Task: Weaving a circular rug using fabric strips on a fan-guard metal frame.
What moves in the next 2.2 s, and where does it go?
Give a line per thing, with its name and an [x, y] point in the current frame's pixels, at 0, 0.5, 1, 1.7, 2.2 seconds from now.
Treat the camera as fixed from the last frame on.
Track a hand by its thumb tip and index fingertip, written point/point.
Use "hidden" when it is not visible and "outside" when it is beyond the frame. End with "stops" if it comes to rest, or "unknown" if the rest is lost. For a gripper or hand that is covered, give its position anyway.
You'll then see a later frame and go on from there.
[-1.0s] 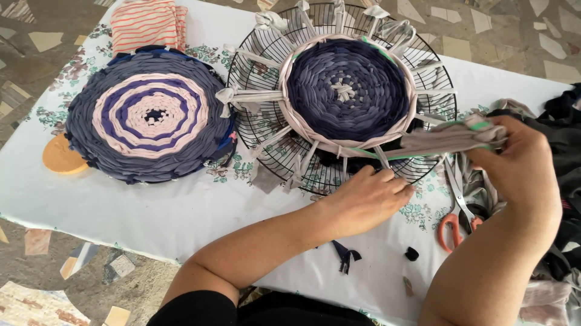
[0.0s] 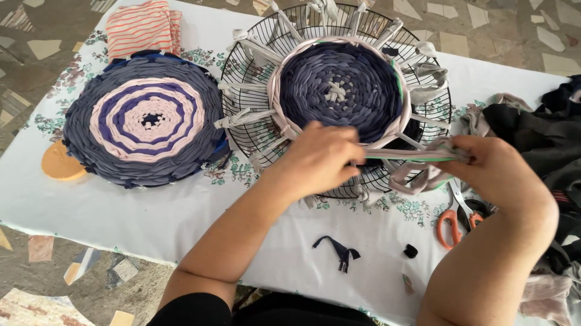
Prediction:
pink-grey fabric strip with green stripe: [431, 161] [394, 176] [377, 179] [491, 112] [485, 140]
left hand: [353, 175]/[356, 166] [364, 183]/[352, 179] [352, 176]/[352, 178] [398, 210]/[428, 192] [358, 197]/[372, 193]
right hand: [442, 166]/[447, 152] [411, 157]/[407, 150] [384, 177]/[373, 157] outside/[565, 118] [579, 110]/[572, 100]

